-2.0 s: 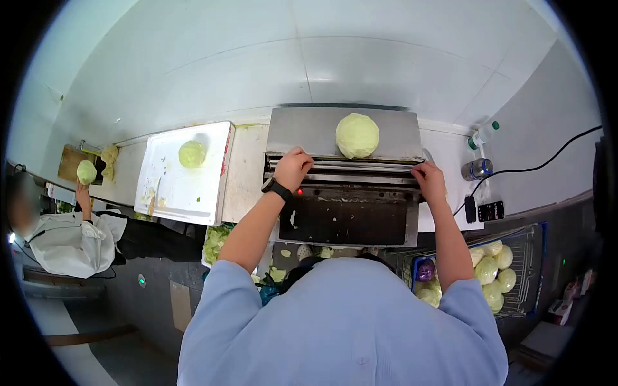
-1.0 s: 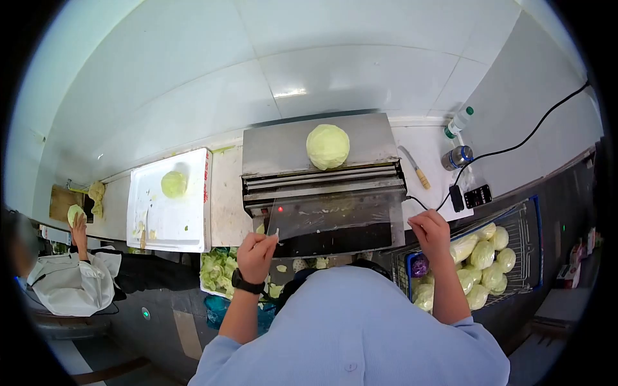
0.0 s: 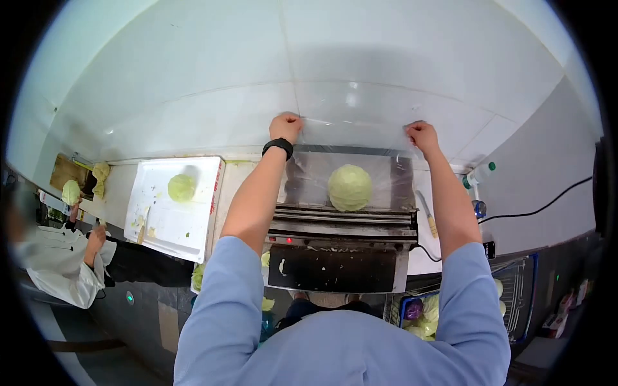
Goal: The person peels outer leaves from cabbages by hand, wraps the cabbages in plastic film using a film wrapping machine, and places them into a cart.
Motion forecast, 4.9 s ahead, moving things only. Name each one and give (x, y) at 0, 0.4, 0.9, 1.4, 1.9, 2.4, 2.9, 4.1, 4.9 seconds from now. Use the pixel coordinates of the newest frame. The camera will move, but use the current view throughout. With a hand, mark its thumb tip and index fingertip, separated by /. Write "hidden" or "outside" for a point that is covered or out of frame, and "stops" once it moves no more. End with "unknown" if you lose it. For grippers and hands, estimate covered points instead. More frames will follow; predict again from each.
pale green cabbage: (350, 187) (350, 187) (350, 187) (350, 191) (351, 191) (350, 191) (350, 203) stops
clear plastic film: (351, 162) (349, 180) (353, 178) (349, 192) (351, 192) (351, 191) (350, 203) stops
left hand: (296, 116)/(296, 119) (305, 147)/(303, 146) (323, 150)/(326, 144) (345, 163)/(346, 163) (344, 165)/(332, 166) (344, 164)/(339, 169) (343, 177)/(349, 174) (346, 180)/(345, 177) (345, 203)/(337, 174)
right hand: (407, 125)/(408, 129) (390, 155)/(395, 154) (418, 147)/(416, 139) (356, 166)/(350, 164) (366, 163)/(369, 164) (363, 165)/(362, 166) (357, 197)/(358, 178) (360, 174)/(357, 173) (354, 226)/(354, 180)

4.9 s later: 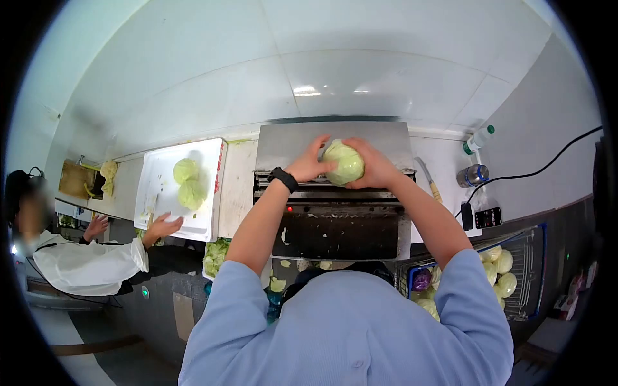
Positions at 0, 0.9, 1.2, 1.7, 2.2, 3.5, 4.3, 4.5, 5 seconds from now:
pale green cabbage: (343, 162) (345, 233) (345, 239) (345, 249) (328, 280) (294, 378) (284, 371) (285, 369) (279, 368)
clear plastic film: (343, 166) (346, 220) (345, 226) (343, 231) (311, 278) (293, 380) (283, 372) (284, 371) (277, 370)
left hand: (339, 164)/(330, 138) (333, 262)/(327, 208) (332, 265)/(326, 221) (334, 274)/(325, 231) (276, 289)/(279, 268) outside/(272, 370) (270, 350)/(301, 344) (259, 345)/(271, 328) outside/(270, 361)
right hand: (349, 186)/(345, 141) (346, 258)/(352, 207) (346, 262)/(353, 215) (346, 264)/(348, 226) (338, 282)/(332, 270) outside/(307, 350) outside/(292, 354) outside/(295, 351) (282, 379)/(289, 341)

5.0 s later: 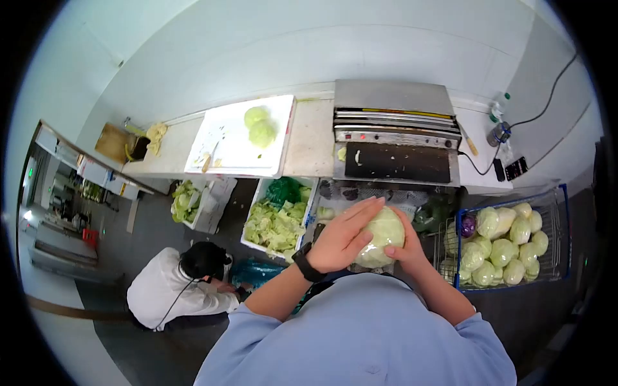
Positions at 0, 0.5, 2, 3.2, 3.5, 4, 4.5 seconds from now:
pale green cabbage: (378, 236) (358, 220) (335, 216) (351, 189) (348, 195) (377, 215) (345, 179)
clear plastic film: (378, 236) (376, 215) (347, 213) (378, 184) (373, 190) (402, 193) (371, 158)
left hand: (374, 236)/(381, 202) (362, 247)/(349, 194) (294, 236)/(331, 200) (311, 193)/(357, 173) (312, 205)/(340, 179) (357, 239)/(343, 176) (313, 169)/(341, 165)
right hand: (383, 249)/(386, 207) (371, 225)/(377, 194) (367, 188)/(364, 197) (410, 185)/(398, 194) (432, 190)/(413, 177) (413, 196)/(387, 180) (355, 172)/(366, 150)

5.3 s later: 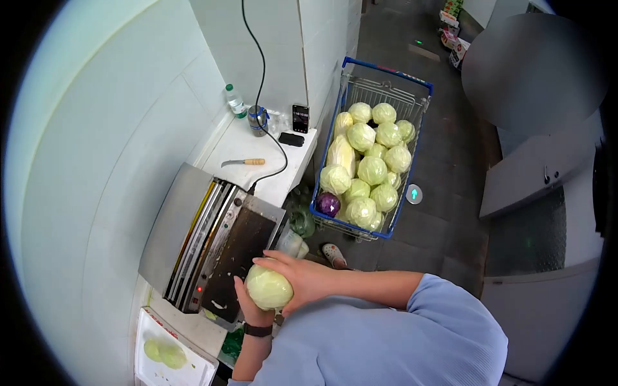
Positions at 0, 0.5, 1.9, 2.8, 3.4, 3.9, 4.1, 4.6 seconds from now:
pale green cabbage: (269, 286) (336, 142) (352, 95) stops
clear plastic film: (269, 286) (346, 94) (330, 65) hidden hidden hidden hidden hidden
pale green cabbage: (173, 356) (173, 356) (173, 356) (173, 356) (169, 363) (156, 350) (163, 346) (171, 361)
left hand: (233, 278)/(262, 263) (267, 195)/(270, 192) (278, 218)/(291, 217) (166, 363)/(167, 368) (164, 370)/(165, 366) (155, 375)/(152, 352) (157, 371)/(144, 359) (155, 370)/(151, 366)
right hand: (288, 309)/(260, 264) (343, 158)/(340, 121) (304, 136)/(305, 108) (211, 342)/(203, 337) (205, 358)/(192, 349) (160, 374)/(143, 331) (159, 363)/(154, 329) (168, 367)/(163, 342)

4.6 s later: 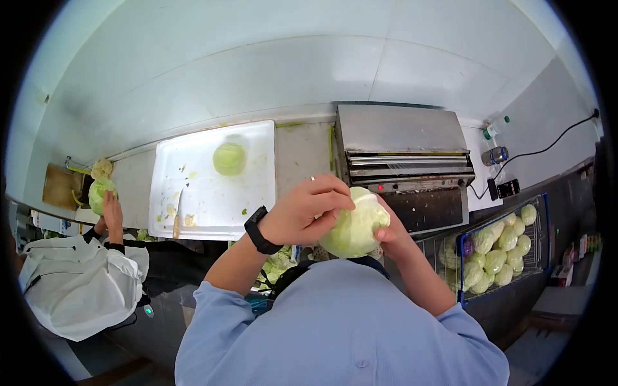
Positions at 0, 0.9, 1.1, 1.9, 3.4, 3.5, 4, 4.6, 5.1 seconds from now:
pale green cabbage: (353, 223) (401, 240) (417, 249) (412, 268) (378, 258) (379, 259) (392, 256) (382, 257) (373, 260)
torn cabbage leaf: hidden hidden hidden hidden hidden hidden (379, 295) (365, 294) (350, 290)
left hand: (333, 212)/(352, 208) (386, 238)/(387, 236) (413, 255)/(410, 250) (407, 297)/(417, 293) (355, 288)/(364, 282) (355, 286)/(365, 281) (362, 293)/(372, 291) (347, 296)/(361, 292) (347, 296)/(357, 296)
right hand: (375, 233)/(356, 194) (429, 247)/(406, 219) (446, 251)/(415, 228) (435, 266)/(411, 251) (399, 267)/(391, 242) (402, 268)/(394, 243) (428, 258)/(396, 242) (417, 254)/(384, 243) (409, 264)/(380, 249)

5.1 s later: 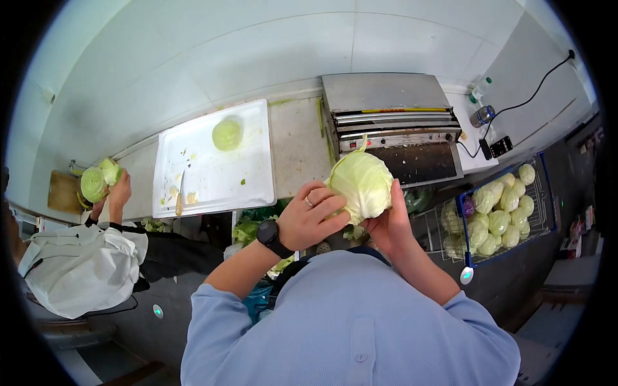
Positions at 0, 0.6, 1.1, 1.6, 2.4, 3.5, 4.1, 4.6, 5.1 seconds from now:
pale green cabbage: (360, 185) (363, 185) (386, 179) (357, 211) (379, 211) (349, 197) (374, 202) (356, 209) (357, 219)
torn cabbage leaf: (339, 210) (348, 215) (293, 227) hidden hidden hidden hidden hidden hidden
thin cabbage leaf piece: hidden hidden (354, 172) (330, 186) (336, 206) hidden hidden hidden hidden
left hand: (338, 220)/(346, 213) (338, 218)/(346, 213) (299, 232)/(294, 222) (313, 207)/(315, 181) (337, 209)/(339, 205) (320, 231)/(305, 220) (301, 223)/(298, 223) (297, 226)/(301, 209) (323, 211)/(339, 198)
right hand: (395, 181)/(366, 175) (399, 180)/(372, 173) (419, 176)/(378, 167) (382, 177)/(344, 182) (413, 186)/(372, 183) (385, 184)/(349, 178) (408, 192)/(372, 178) (393, 188)/(351, 183) (386, 189)/(349, 186)

